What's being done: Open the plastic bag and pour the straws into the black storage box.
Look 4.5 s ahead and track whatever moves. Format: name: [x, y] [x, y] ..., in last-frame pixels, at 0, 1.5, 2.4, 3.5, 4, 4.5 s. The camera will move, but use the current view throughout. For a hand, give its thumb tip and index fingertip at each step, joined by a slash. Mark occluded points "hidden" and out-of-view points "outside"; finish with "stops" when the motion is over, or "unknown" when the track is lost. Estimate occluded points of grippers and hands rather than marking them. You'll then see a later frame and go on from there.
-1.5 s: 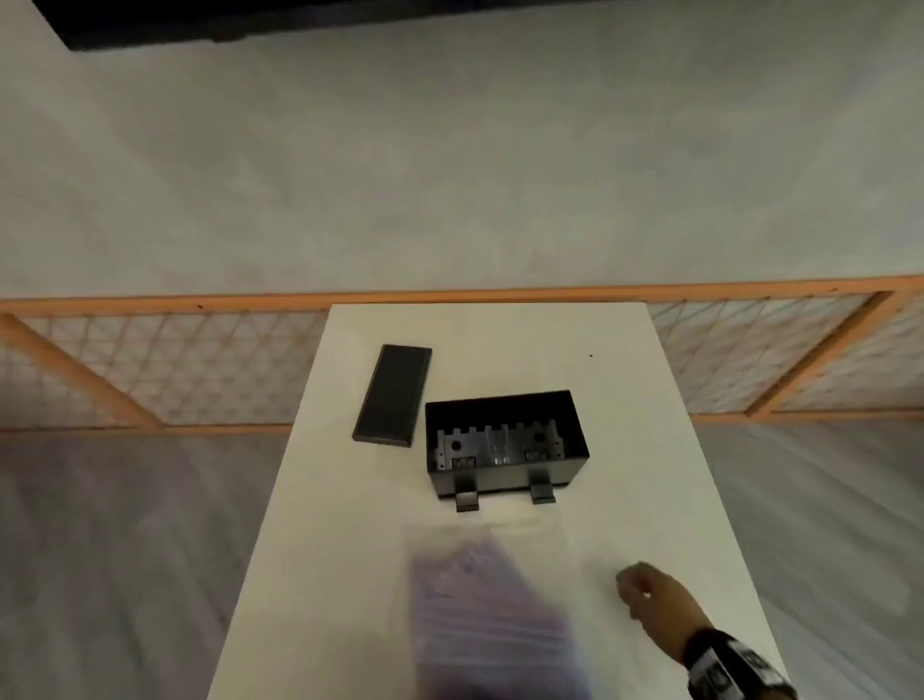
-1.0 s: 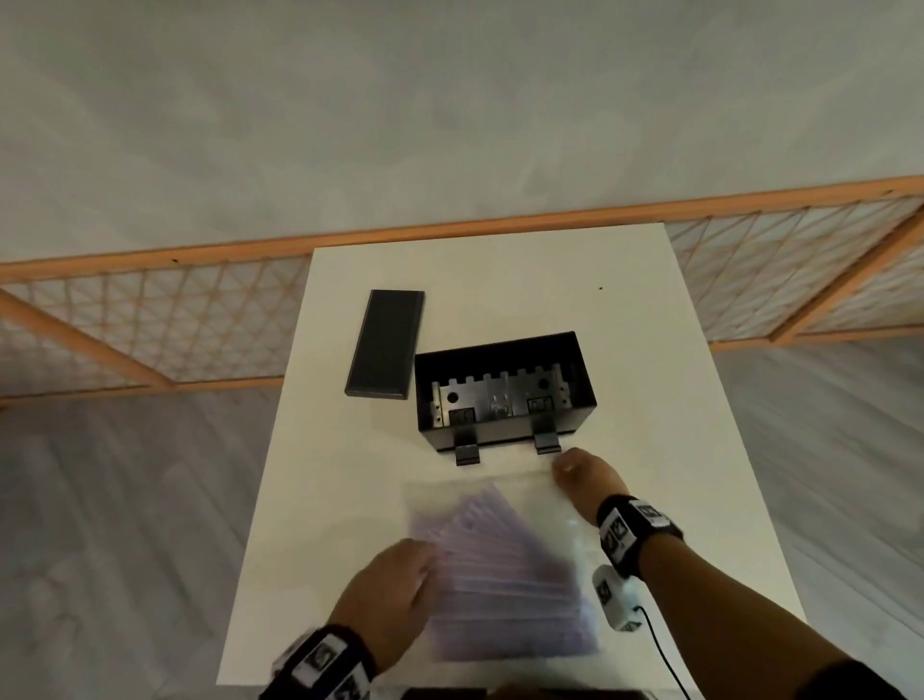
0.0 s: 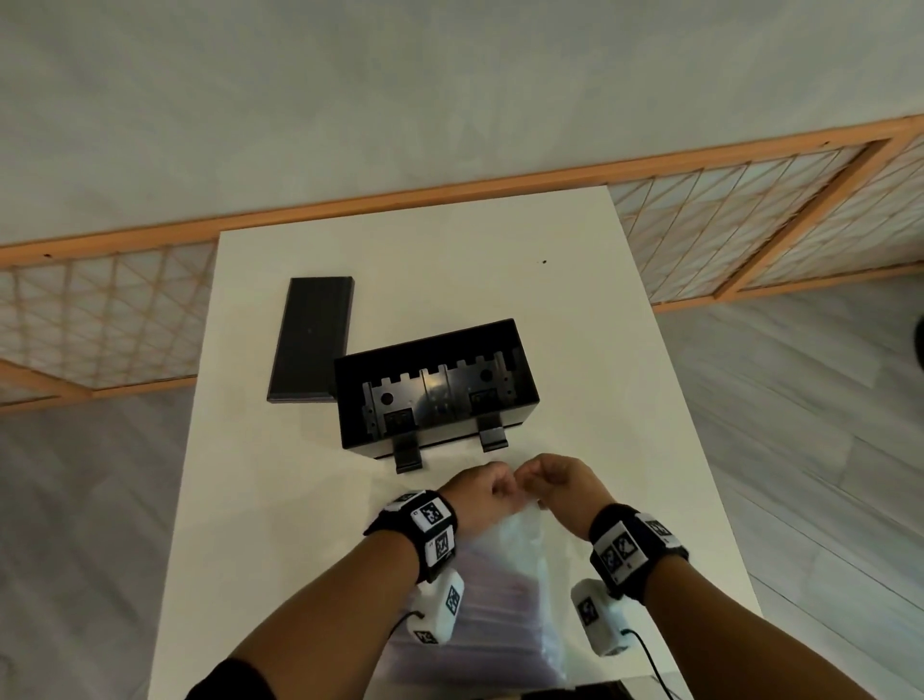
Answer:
clear plastic bag: [484, 589] [490, 568] [460, 557] [457, 543] [451, 555] [451, 492]
bunch of pink and blue straws: [484, 613] [486, 583] [453, 576] [453, 532] [452, 556] [444, 493]
left hand: [531, 498]/[511, 499] [427, 493]/[415, 516] [413, 615]/[386, 507] [385, 576]/[400, 513] [332, 462]/[361, 453] [319, 326]/[324, 341]
right hand: [525, 480]/[518, 486] [507, 566]/[549, 539] [536, 568]/[499, 511] [481, 595]/[492, 547] [464, 593]/[447, 544] [456, 465]/[422, 475]

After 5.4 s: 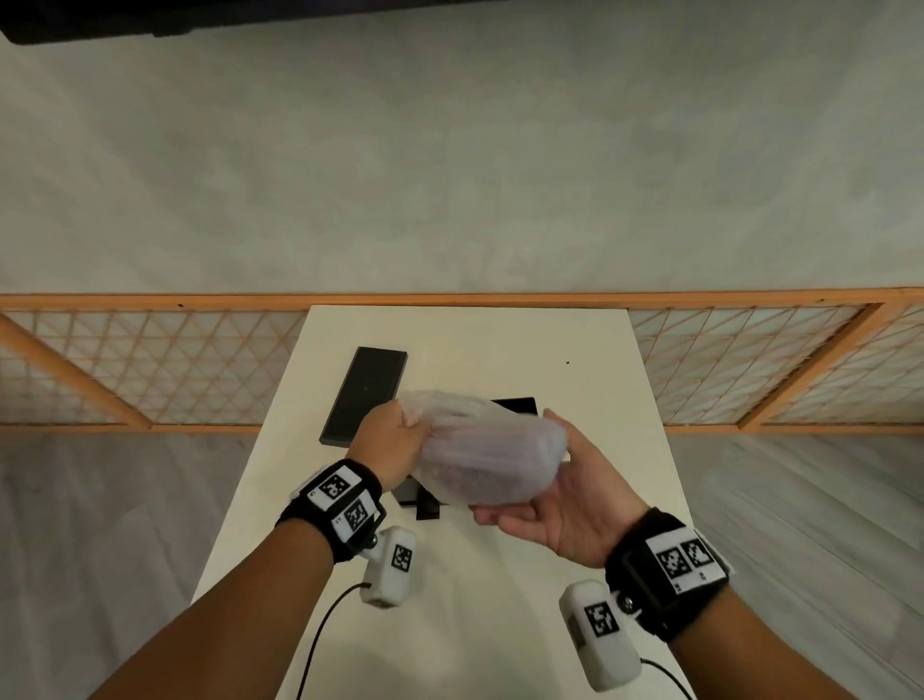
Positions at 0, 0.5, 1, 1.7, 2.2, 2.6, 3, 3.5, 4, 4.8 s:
clear plastic bag: [479, 450] [466, 373] [451, 382] [424, 383] [395, 377] [400, 390] [387, 371] [398, 393] [405, 367] [364, 315]
bunch of pink and blue straws: [484, 450] [465, 399] [454, 397] [441, 413] [430, 425] [446, 434] stops
left hand: [431, 423]/[449, 418] [402, 396]/[404, 413] [426, 431]/[408, 372] [406, 435]/[399, 400] [384, 389]/[397, 391] [399, 403]/[401, 393] [365, 378]/[377, 377] [379, 391]/[375, 383] [384, 364]/[386, 355] [383, 345]/[386, 330]
right hand: [542, 411]/[478, 459] [501, 405]/[503, 413] [486, 418]/[495, 430] [467, 416]/[466, 416] [438, 414]/[432, 408] [422, 385]/[420, 321] [439, 341]/[449, 367] [438, 363]/[430, 373] [439, 344]/[436, 333] [418, 350]/[419, 334]

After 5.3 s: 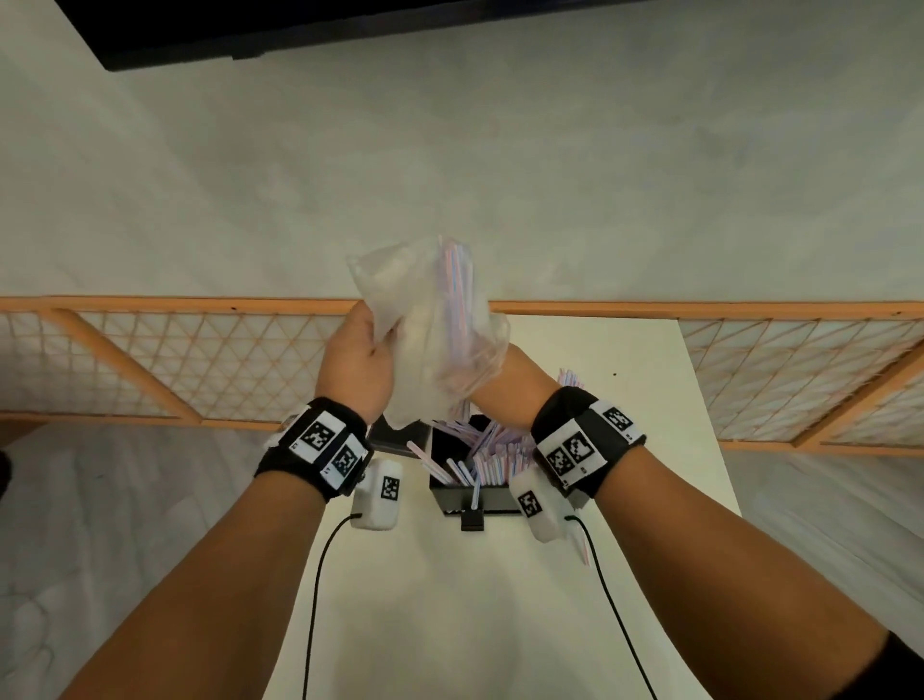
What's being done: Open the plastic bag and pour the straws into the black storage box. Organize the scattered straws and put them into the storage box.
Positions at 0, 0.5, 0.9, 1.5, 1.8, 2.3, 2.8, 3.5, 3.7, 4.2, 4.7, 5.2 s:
clear plastic bag: [429, 325] [439, 321] [415, 316] [297, 349] [310, 529] [412, 565] stops
bunch of pink and blue straws: [491, 455] [491, 455] [491, 455] [491, 455] [491, 455] [491, 455] [491, 455] [491, 455] [491, 455] [542, 469] [506, 452] [496, 456]
black storage box: [498, 483] [498, 483] [498, 483] [498, 483] [498, 483] [498, 483] [498, 483] [498, 483] [531, 506] [519, 499] stops
a few pink striped straws: [580, 546] [580, 546] [580, 546] [580, 546] [580, 546] [580, 546] [578, 529] [591, 572] [596, 602] [596, 615] [618, 626] [617, 490]
left hand: [395, 312]/[398, 303] [448, 381]/[428, 337] [412, 347]/[413, 337] [343, 366]/[350, 375] [330, 532]/[334, 547] [378, 588]/[346, 583] [398, 656]/[400, 646] [508, 591]/[511, 589] [575, 584]/[593, 552] [599, 549]/[626, 506] [559, 518]/[536, 466] [536, 508]/[534, 486]

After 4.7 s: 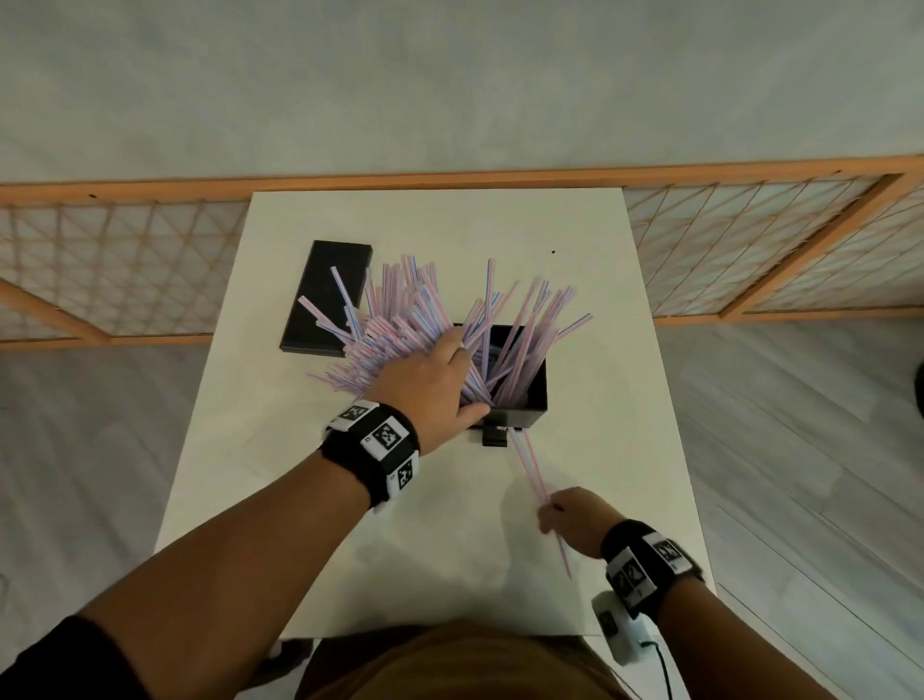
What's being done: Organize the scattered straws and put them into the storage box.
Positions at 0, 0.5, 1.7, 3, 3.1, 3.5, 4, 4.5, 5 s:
bunch of pink and blue straws: [419, 339] [406, 342] [389, 330] [402, 333] [403, 333] [404, 327] [408, 339] [406, 335] [397, 336]
a few pink striped straws: [543, 498] [513, 377] hidden hidden hidden hidden hidden hidden hidden
left hand: [486, 404]/[463, 353] [460, 397]/[460, 374] [448, 382]/[443, 373] [369, 375]/[334, 379] [370, 372]/[343, 374] [368, 370]/[349, 383] [371, 394]/[360, 398] [385, 379]/[371, 388] [252, 317]/[267, 332]
right hand: [544, 515]/[548, 535] [511, 376]/[514, 390] [447, 370]/[434, 366] [403, 396]/[420, 376] [402, 389]/[419, 373] [400, 388]/[397, 353] [429, 416]/[428, 399] [423, 396]/[425, 391] [413, 410]/[426, 374]

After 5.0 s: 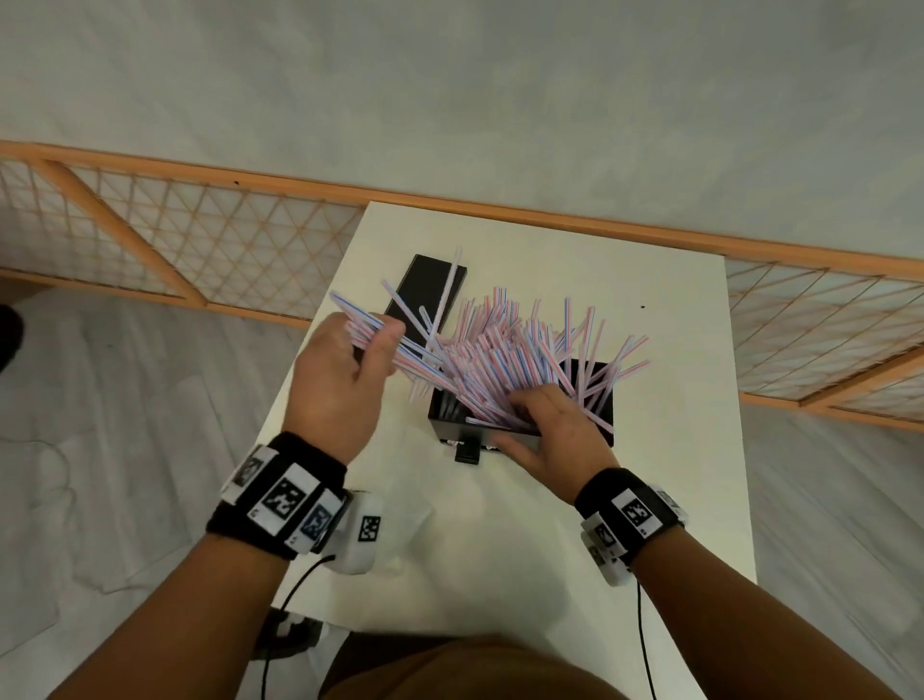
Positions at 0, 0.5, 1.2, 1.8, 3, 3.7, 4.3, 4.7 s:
bunch of pink and blue straws: [502, 364] [501, 356] [504, 361] [507, 365] [512, 408] [516, 355] [515, 355] [517, 368]
left hand: [390, 323]/[395, 337] [432, 347]/[435, 362] [442, 360]/[420, 385] [444, 398]/[438, 416] [521, 328]/[506, 303] [404, 384]/[400, 407] [401, 377]/[381, 379] [450, 400]/[438, 378]
right hand: [496, 435]/[511, 403] [469, 429]/[488, 375] [453, 409]/[454, 389] [458, 411]/[445, 403] [495, 352]/[495, 345] [519, 407]/[487, 396] [506, 418]/[484, 369] [528, 436]/[527, 425]

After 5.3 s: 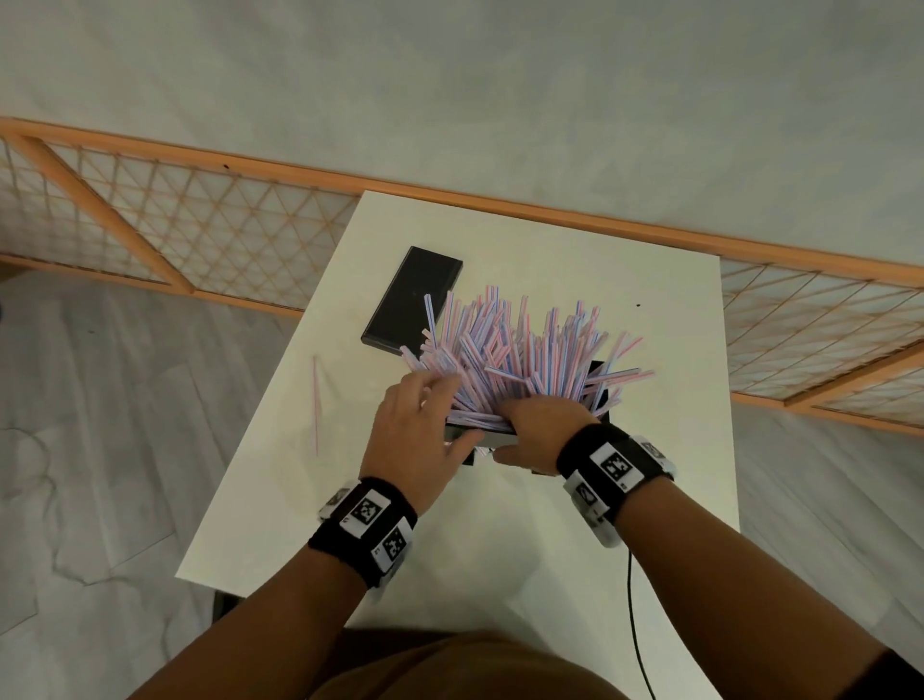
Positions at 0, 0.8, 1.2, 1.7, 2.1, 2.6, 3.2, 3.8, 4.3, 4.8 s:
single pink straw: [316, 404] [316, 404] [316, 404] [305, 398] [312, 392] [461, 419] hidden hidden hidden hidden
left hand: [476, 433]/[458, 385] [452, 432]/[463, 407] [430, 424]/[439, 415] [330, 414]/[306, 418] [330, 416]/[324, 437] [449, 453]/[443, 477] [462, 433]/[465, 429] [505, 450]/[498, 422] [507, 446]/[504, 430] [508, 417]/[517, 434]
right hand: [494, 453]/[513, 434] [499, 440]/[516, 418] [502, 453]/[507, 442] [508, 561]/[508, 538] [519, 582]/[520, 558] [468, 477]/[469, 441] [483, 409]/[496, 396] [610, 457]/[629, 412] [557, 424]/[576, 415] [496, 414]/[491, 384]

